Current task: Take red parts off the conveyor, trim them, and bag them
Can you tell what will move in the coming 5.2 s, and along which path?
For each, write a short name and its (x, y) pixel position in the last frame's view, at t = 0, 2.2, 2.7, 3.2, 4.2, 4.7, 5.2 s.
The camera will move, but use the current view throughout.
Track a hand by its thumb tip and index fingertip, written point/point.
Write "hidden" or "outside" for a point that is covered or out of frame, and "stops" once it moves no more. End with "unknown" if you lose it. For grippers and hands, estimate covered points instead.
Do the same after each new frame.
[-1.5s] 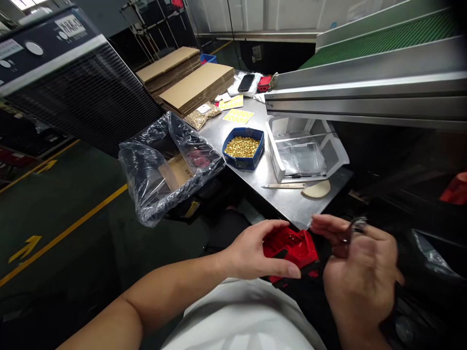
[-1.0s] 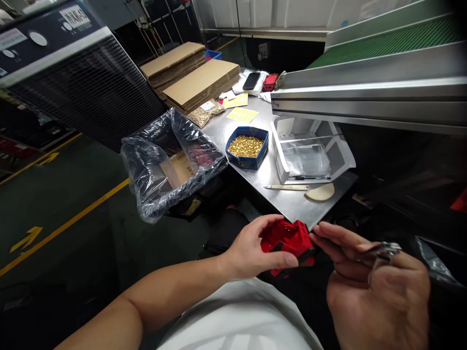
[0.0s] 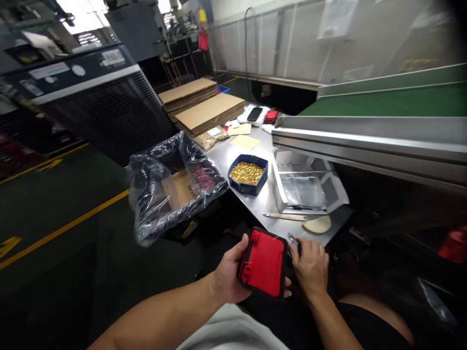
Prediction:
red and black plastic housing: (264, 262) hidden hidden (232, 285) (260, 295) (247, 294) (246, 311)
clear plastic bag: hidden (300, 187) (300, 184) (303, 188) (286, 265) (269, 270) (260, 283)
right hand: (288, 242)/(294, 239) (289, 191)/(293, 195) (294, 182)/(296, 187) (318, 176)/(318, 185) (292, 258)/(292, 264) unknown

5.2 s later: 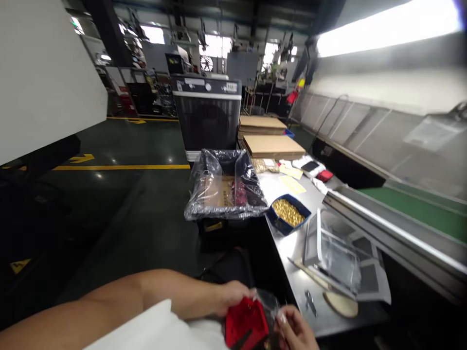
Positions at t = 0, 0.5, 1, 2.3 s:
red and black plastic housing: (246, 324) (255, 310) (291, 303) (281, 291)
clear plastic bag: (267, 309) (276, 299) (294, 295) (281, 298)
left hand: (258, 286)/(255, 303) (256, 280)/(254, 293) (287, 269)/(284, 275) (280, 261)/(273, 265)

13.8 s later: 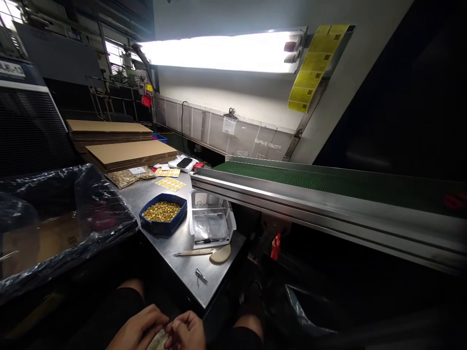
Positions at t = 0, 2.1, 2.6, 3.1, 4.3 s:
small bag of brass inserts: (158, 340) hidden outside outside outside

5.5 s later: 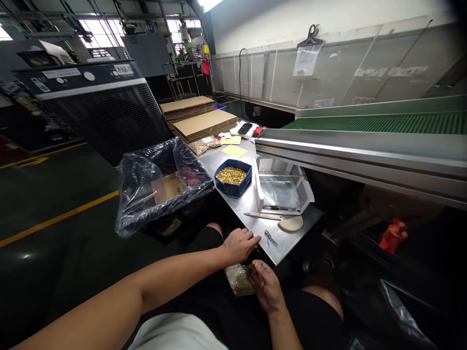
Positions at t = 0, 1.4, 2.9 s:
left hand: (257, 246)/(261, 239) (263, 228)/(269, 224) (260, 229)/(270, 228)

